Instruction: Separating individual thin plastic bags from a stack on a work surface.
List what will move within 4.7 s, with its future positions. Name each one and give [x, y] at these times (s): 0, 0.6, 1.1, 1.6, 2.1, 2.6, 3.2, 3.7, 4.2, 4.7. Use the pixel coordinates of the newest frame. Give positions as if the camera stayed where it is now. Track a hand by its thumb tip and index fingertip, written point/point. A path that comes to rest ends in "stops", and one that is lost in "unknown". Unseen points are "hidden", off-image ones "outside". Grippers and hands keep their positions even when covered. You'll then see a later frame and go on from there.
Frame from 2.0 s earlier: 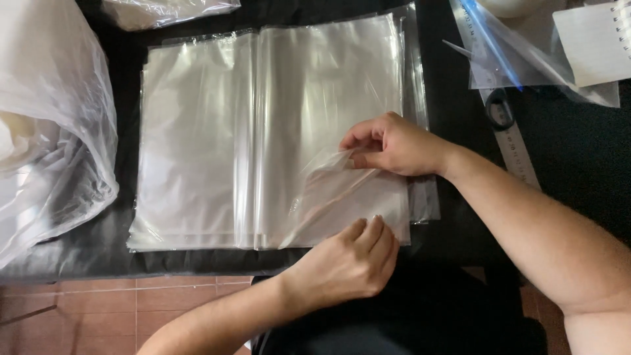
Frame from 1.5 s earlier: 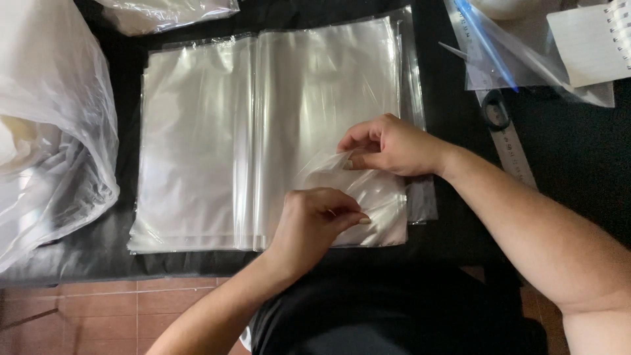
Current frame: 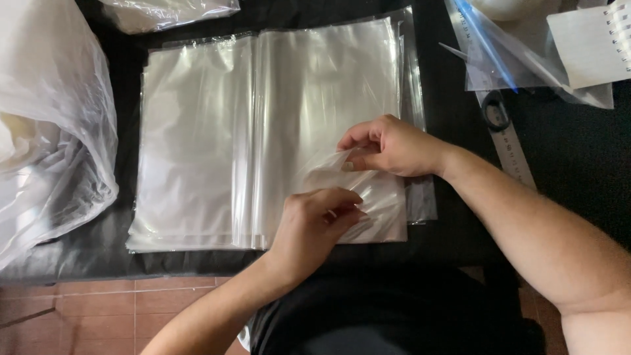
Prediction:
left hand: [357, 215]/[357, 200] [323, 162]/[324, 154] [380, 233]/[379, 225] [359, 206]/[351, 201] [339, 178]/[324, 184] [377, 236]/[377, 224] [346, 193]/[346, 184] [352, 210]/[355, 200] [373, 244]/[378, 226] [338, 196]/[331, 180]

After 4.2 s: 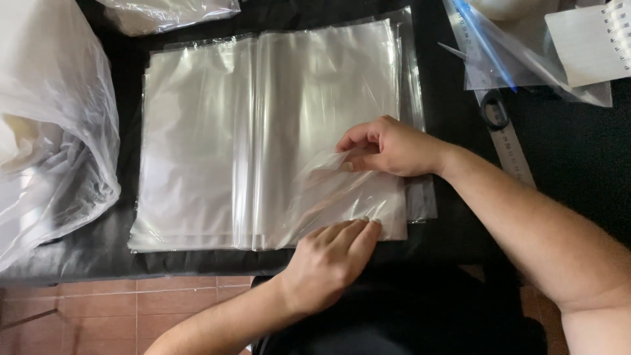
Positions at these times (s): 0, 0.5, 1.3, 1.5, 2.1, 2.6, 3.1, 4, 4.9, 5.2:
left hand: [371, 242]/[376, 224] [338, 194]/[330, 179] [386, 243]/[388, 231] [389, 239]/[389, 226] [350, 194]/[350, 188] [348, 185]/[348, 171] [379, 235]/[377, 231] [312, 165]/[322, 148] [359, 210]/[360, 200] [340, 184]/[338, 177]

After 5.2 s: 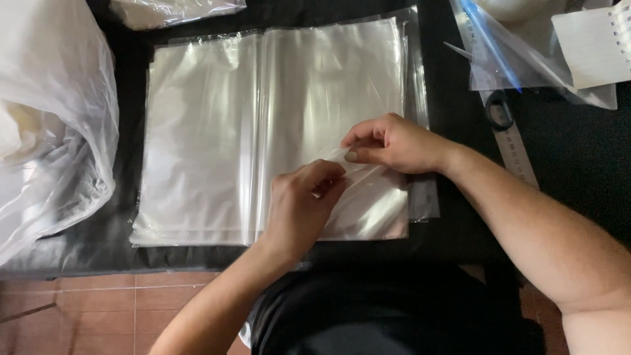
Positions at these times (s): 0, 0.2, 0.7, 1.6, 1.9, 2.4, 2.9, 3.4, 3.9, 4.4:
left hand: [342, 181]/[341, 174] [334, 167]/[331, 162] [380, 245]/[389, 231] [337, 168]/[328, 155] [390, 242]/[389, 237] [361, 216]/[363, 211] [347, 189]/[342, 175] [397, 239]/[400, 232] [366, 232]/[379, 209] [349, 190]/[347, 173]
right hand: [347, 157]/[341, 156] [347, 176]/[336, 160] [349, 169]/[340, 156] [346, 175]/[337, 160] [349, 162]/[340, 155] [349, 166]/[340, 157] [344, 145]/[343, 158] [349, 169]/[343, 162] stops

